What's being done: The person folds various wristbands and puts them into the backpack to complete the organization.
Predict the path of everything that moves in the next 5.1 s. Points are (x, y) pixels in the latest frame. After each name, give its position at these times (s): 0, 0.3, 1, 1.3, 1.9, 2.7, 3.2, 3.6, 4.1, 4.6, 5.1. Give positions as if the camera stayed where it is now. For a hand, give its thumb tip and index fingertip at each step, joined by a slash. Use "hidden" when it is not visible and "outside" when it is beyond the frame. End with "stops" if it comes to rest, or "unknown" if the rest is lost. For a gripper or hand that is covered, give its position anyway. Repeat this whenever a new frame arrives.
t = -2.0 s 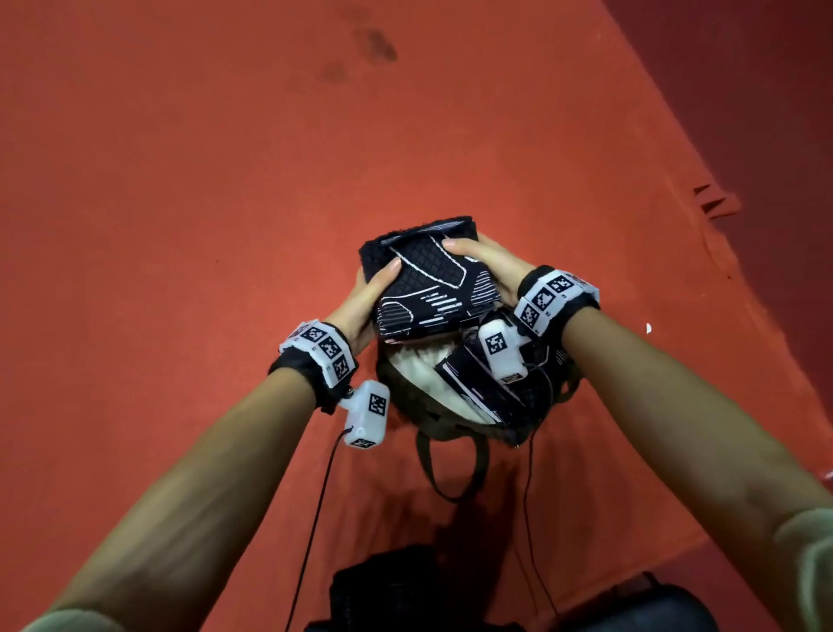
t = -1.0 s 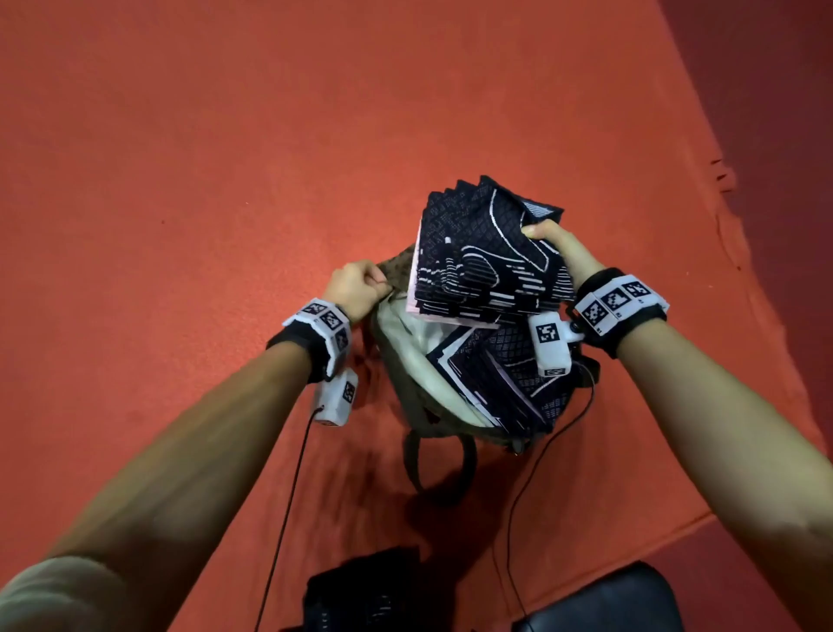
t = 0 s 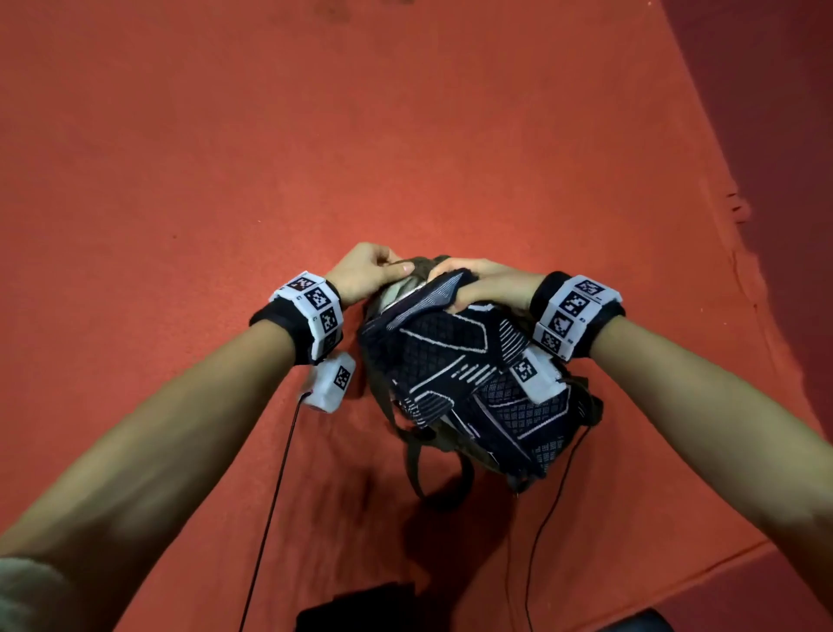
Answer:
stack of black sleeves with white line pattern: (440, 345) (439, 335) (450, 327) (446, 330) (450, 328) (435, 317) (444, 319) (452, 313) (452, 299) stops
leopard-print bag: (469, 388) (467, 383) (482, 381) (479, 381) (488, 371) (466, 364) (466, 358) (471, 363) stops
left hand: (411, 263)/(404, 276) (414, 263)/(410, 266) (453, 368)/(476, 297) (464, 370)/(479, 299) (454, 377)/(489, 309) (397, 346)/(379, 303) (382, 335)/(381, 323) (385, 320)/(384, 321) (466, 435)/(510, 393) (445, 498)/(479, 444) outside/(311, 583)
right hand: (446, 307)/(430, 288) (447, 298)/(434, 281) (496, 322)/(492, 283) (496, 297)/(493, 288) (499, 246)/(506, 263) (434, 392)/(401, 342) (452, 376)/(422, 316) (449, 377)/(419, 331) (512, 431)/(503, 377) (503, 499)/(507, 445) outside/(407, 614)

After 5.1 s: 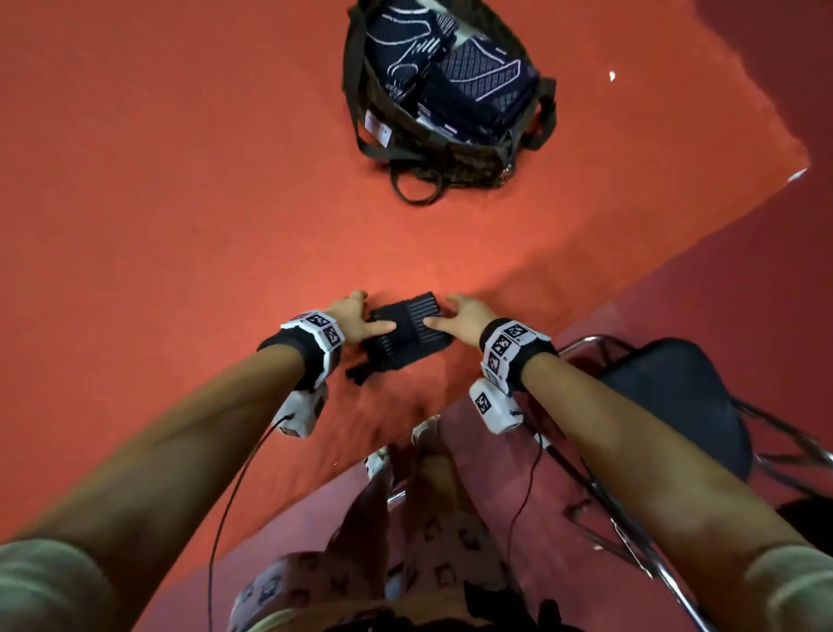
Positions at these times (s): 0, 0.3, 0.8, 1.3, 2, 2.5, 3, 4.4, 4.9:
leopard-print bag: (445, 94) (445, 94) (445, 94) (445, 94) (445, 94) (445, 94) (436, 95) (453, 48) (449, 67)
stack of black striped wristbands: (407, 331) (406, 332) (414, 292) (437, 5) outside outside outside outside outside
left hand: (392, 322)/(363, 296) (399, 335)/(382, 342) (399, 288)/(391, 298) (422, 12)/outside (393, 4)/outside outside (359, 61)/(348, 63) outside/(365, 8) (424, 11)/outside
right hand: (427, 318)/(445, 299) (414, 324)/(433, 321) (431, 289)/(441, 293) outside/(476, 4) outside (414, 13)/outside (411, 34)/(390, 22) outside outside

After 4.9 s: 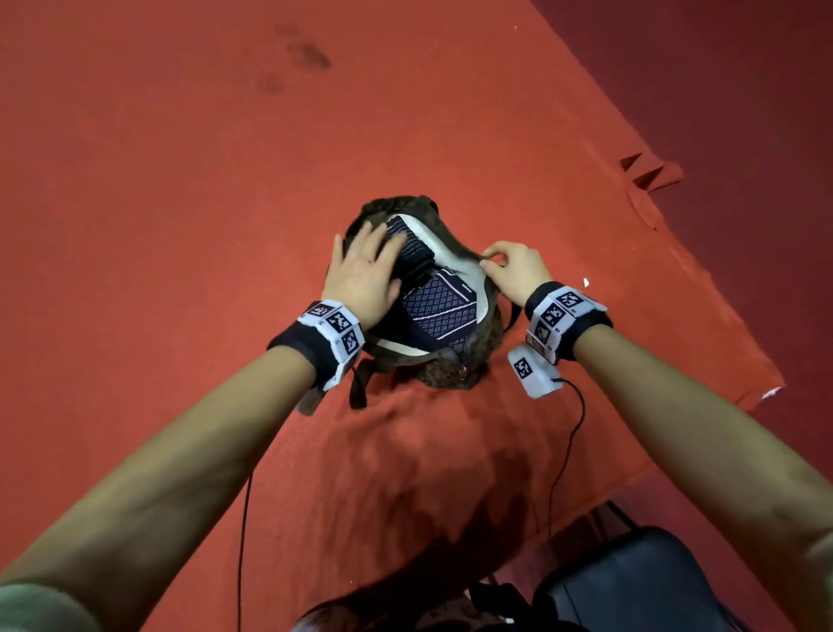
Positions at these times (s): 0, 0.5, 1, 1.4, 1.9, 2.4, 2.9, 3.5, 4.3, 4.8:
leopard-print bag: (423, 293) (413, 285) (418, 290) (417, 293) (415, 292) (414, 292) (435, 292) (429, 294) (425, 288) (441, 298)
left hand: (392, 281)/(393, 230) (467, 339)/(453, 313) (453, 371)/(460, 364) (462, 392)/(458, 376) (471, 363)/(460, 363) (494, 341)/(500, 364) (455, 261)/(444, 284) (429, 253)/(418, 264) (420, 233)/(409, 243) (437, 232)/(426, 236)
right hand: (484, 259)/(482, 255) (503, 272)/(495, 263) (466, 392)/(460, 377) (473, 379)/(466, 378) (490, 355)/(478, 365) (481, 356)/(464, 362) (544, 343)/(545, 369) (541, 317)/(543, 300) (455, 289)/(467, 297) (473, 289)/(480, 270)

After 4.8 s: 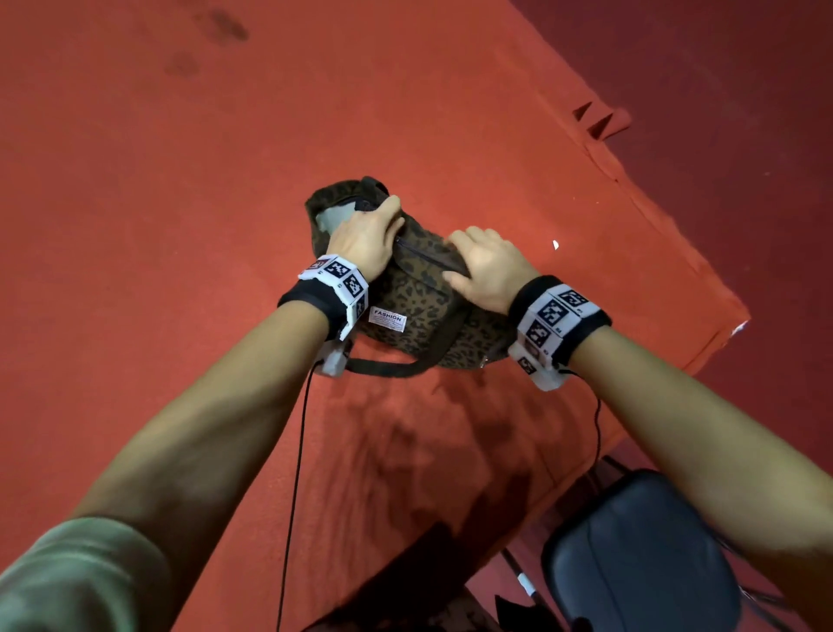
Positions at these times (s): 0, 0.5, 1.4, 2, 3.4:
leopard-print bag: (414, 284) (405, 283) (420, 305) (535, 434) outside
left hand: (400, 215)/(388, 221) (382, 206)/(370, 210) (396, 297)/(401, 259) (537, 373)/(537, 346) outside
right hand: (447, 272)/(452, 250) (423, 258)/(432, 256) (463, 340)/(473, 292) (645, 420)/(647, 413) outside

